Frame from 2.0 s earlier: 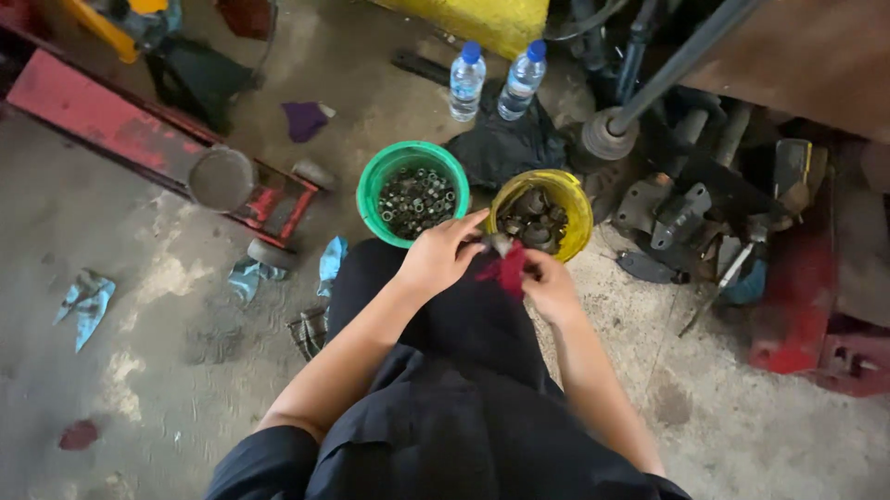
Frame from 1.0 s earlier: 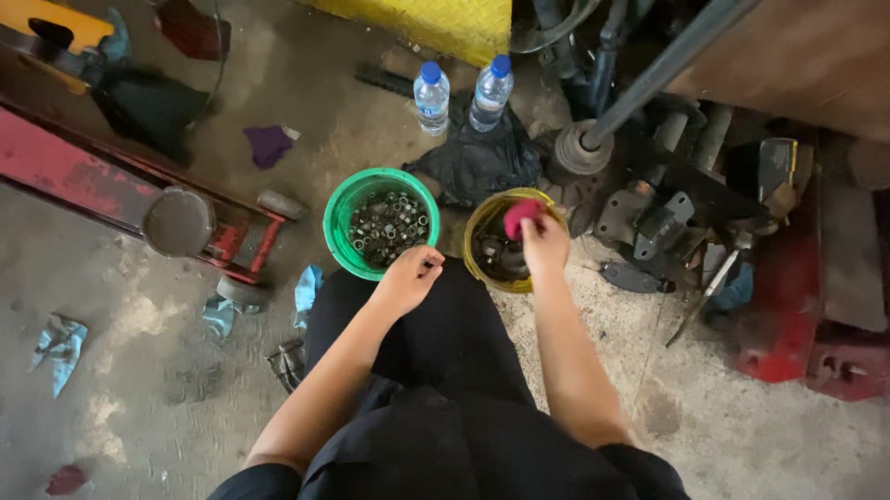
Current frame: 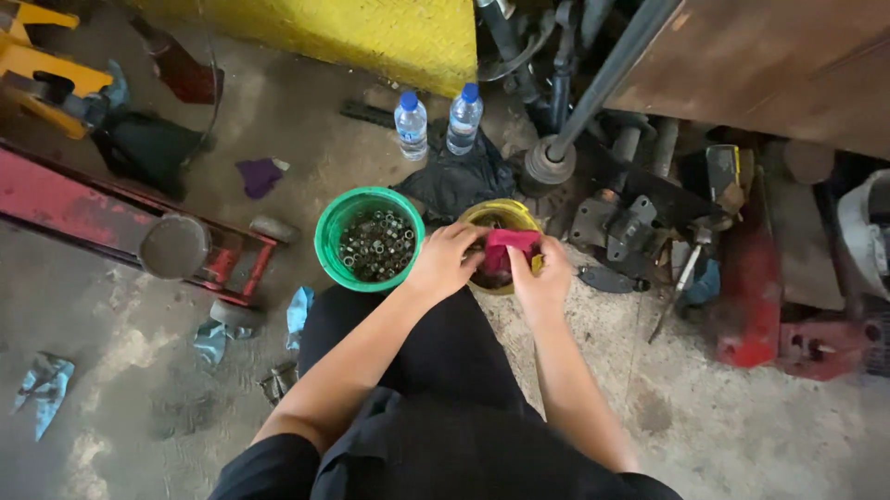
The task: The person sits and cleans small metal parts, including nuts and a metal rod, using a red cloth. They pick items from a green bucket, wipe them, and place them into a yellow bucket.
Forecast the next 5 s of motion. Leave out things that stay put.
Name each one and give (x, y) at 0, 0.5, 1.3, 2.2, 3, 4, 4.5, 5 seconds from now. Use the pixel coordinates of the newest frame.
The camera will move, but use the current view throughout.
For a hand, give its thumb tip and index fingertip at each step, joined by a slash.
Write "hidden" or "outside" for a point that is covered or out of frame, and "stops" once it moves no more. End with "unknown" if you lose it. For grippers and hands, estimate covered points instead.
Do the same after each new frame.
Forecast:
red cloth: (508, 249) (496, 251) (430, 263) (402, 302) (410, 282) (375, 224) (399, 244) (388, 237)
thin metal rod: (432, 271) (464, 271) (364, 310) (374, 290) (382, 260) (351, 215) (358, 229) (354, 219)
left hand: (481, 257)/(487, 231) (460, 278)/(466, 268) (372, 327)/(364, 305) (355, 312)/(363, 299) (367, 276)/(372, 259) (342, 226)/(338, 211) (338, 243)/(341, 227) (333, 225)/(331, 213)
right hand: (515, 247)/(527, 238) (507, 249)/(500, 239) (434, 259)/(428, 252) (415, 298)/(382, 292) (416, 287)/(401, 293) (397, 222)/(386, 209) (396, 248)/(381, 248) (407, 231)/(396, 222)

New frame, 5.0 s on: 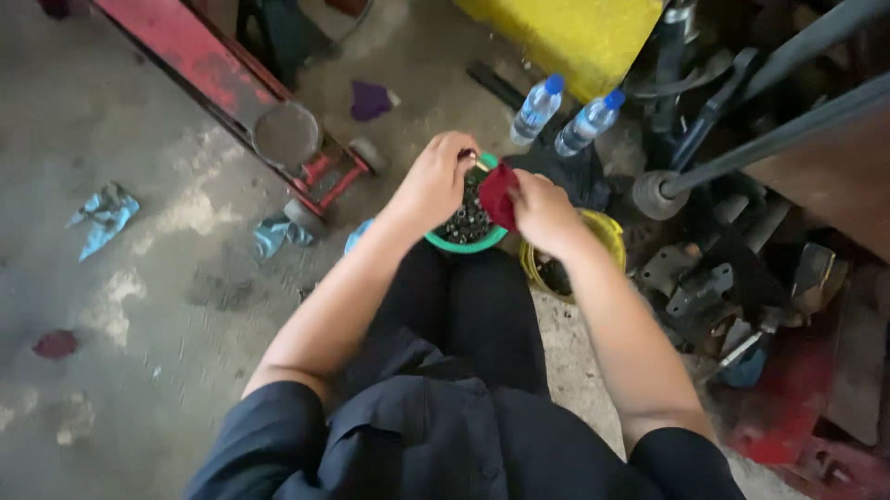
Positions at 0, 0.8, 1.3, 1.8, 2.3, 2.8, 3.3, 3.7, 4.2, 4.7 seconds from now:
red cloth: (498, 194) (493, 185) (489, 206) (493, 183) (495, 175) (558, 194) (570, 182) (576, 212) (562, 193) (544, 206)
thin metal rod: (481, 164) (478, 157) (471, 175) (476, 158) (474, 160) (495, 167) (515, 196) (509, 188) (522, 193) (491, 159)
left hand: (467, 161)/(472, 148) (468, 140)/(459, 141) (471, 155)/(464, 161) (465, 158)/(460, 147) (459, 138)/(456, 166) (451, 151)/(459, 173) (488, 210)/(487, 193) (469, 176)/(467, 173) (497, 207)/(495, 187) (442, 151)/(455, 170)
right hand: (520, 195)/(512, 183) (522, 188)/(515, 171) (509, 199)/(503, 189) (514, 191)/(510, 179) (524, 181)/(517, 162) (583, 180)/(546, 163) (566, 177)/(550, 185) (562, 184)/(562, 191) (584, 171)/(552, 181) (556, 195)/(538, 180)

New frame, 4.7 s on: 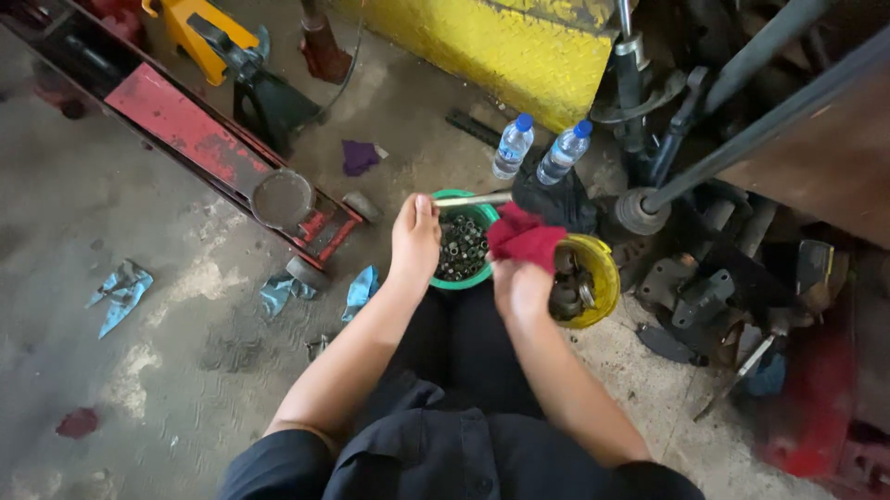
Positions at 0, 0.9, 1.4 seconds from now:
red cloth: (524, 237) (542, 217) (559, 227)
thin metal rod: (470, 200) (512, 217) (534, 220)
left hand: (423, 197)/(438, 213) (481, 228)/(481, 231) (492, 231)/(491, 229)
right hand: (534, 226)/(516, 215) (545, 199)/(532, 204) (558, 217)/(555, 209)

